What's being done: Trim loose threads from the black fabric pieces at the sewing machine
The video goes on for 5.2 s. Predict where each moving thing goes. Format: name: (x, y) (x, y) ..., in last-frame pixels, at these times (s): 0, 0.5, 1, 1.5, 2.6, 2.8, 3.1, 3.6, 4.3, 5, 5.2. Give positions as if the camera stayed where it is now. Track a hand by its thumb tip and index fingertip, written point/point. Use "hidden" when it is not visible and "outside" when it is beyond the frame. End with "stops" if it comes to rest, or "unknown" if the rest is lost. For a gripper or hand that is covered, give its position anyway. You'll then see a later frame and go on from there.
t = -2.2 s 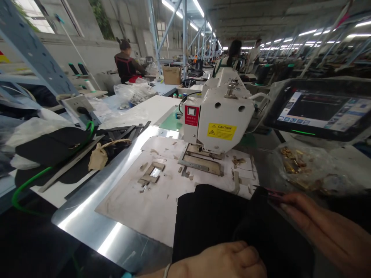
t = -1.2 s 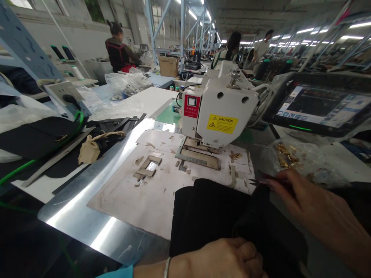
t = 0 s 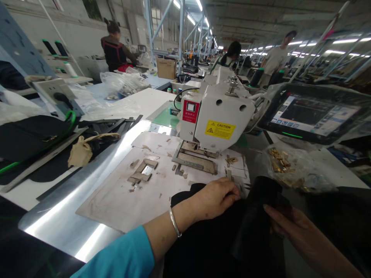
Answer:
black fabric piece: (255, 224) (253, 220) (251, 228) (243, 224) (248, 228) (247, 237) (234, 235) (208, 231) (163, 215) (204, 179) (204, 179)
dark red lighter: (283, 205) (281, 203) (268, 196) hidden (285, 195) (301, 182) (221, 196) (211, 198) (239, 174) (228, 155) (227, 154)
left hand: (237, 198)/(239, 200) (238, 196)/(238, 199) (234, 193)/(237, 197) (217, 184)/(219, 192) (220, 209)/(234, 207) (219, 222)/(229, 222) (210, 232)/(224, 233) (182, 216)/(196, 219) (113, 192)/(114, 185) (167, 165)/(168, 163) (176, 174)/(180, 173)
right hand: (263, 206)/(263, 220) (262, 204)/(256, 209) (265, 201)/(269, 198) unknown

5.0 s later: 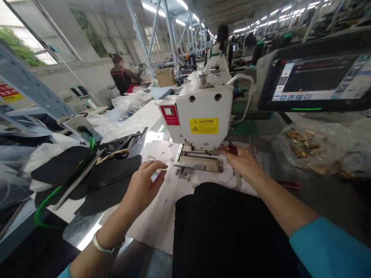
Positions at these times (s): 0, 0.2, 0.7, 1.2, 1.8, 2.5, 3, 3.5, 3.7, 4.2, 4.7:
dark red lighter: (231, 149) (230, 149) (230, 150) (238, 153) (237, 164) (238, 157) (236, 156) (237, 156) (235, 157) (238, 157) (250, 161)
left hand: (164, 171)/(166, 169) (176, 179)/(181, 178) (177, 183)/(181, 182) (191, 185)/(196, 184) (241, 123)/(239, 124) (236, 107)/(228, 113) (236, 113)/(232, 119) (234, 107)/(228, 110) (233, 132)/(226, 138) (243, 116)/(238, 120) (260, 126)/(248, 128)
right hand: (222, 151)/(220, 151) (216, 154)/(217, 150) (218, 151)/(220, 154) (232, 138)/(234, 145) (233, 150)/(233, 157) (234, 143)/(233, 150) (232, 142)/(231, 148) stops

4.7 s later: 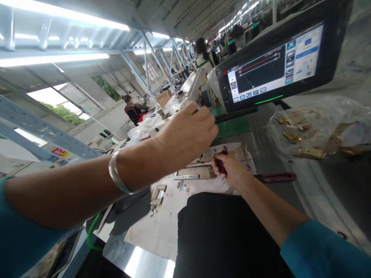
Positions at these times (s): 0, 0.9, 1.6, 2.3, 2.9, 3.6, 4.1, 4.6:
dark red lighter: (228, 164) (251, 173) (251, 171) (231, 166) (236, 177) (242, 191) (242, 193) hidden
left hand: (207, 138)/(205, 140) (216, 190)/(217, 191) (206, 174)/(204, 169) (207, 155)/(204, 155) (195, 126)/(194, 130) (191, 179)/(197, 177) (214, 200)/(221, 192) (199, 184)/(201, 188)

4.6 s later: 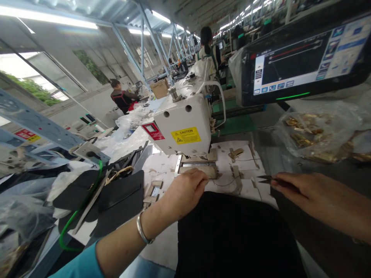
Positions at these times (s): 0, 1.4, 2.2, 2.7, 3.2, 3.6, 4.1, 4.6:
pink thread snips: hidden (277, 181) (288, 232) (299, 192) (309, 151) (239, 104) (257, 133) (272, 157)
left hand: (207, 182)/(209, 187) (205, 191)/(210, 195) (222, 202)/(224, 206) (228, 207)/(231, 211) (242, 221)/(248, 224) (236, 214)/(243, 219) (226, 190)/(230, 193) (226, 196)/(227, 200)

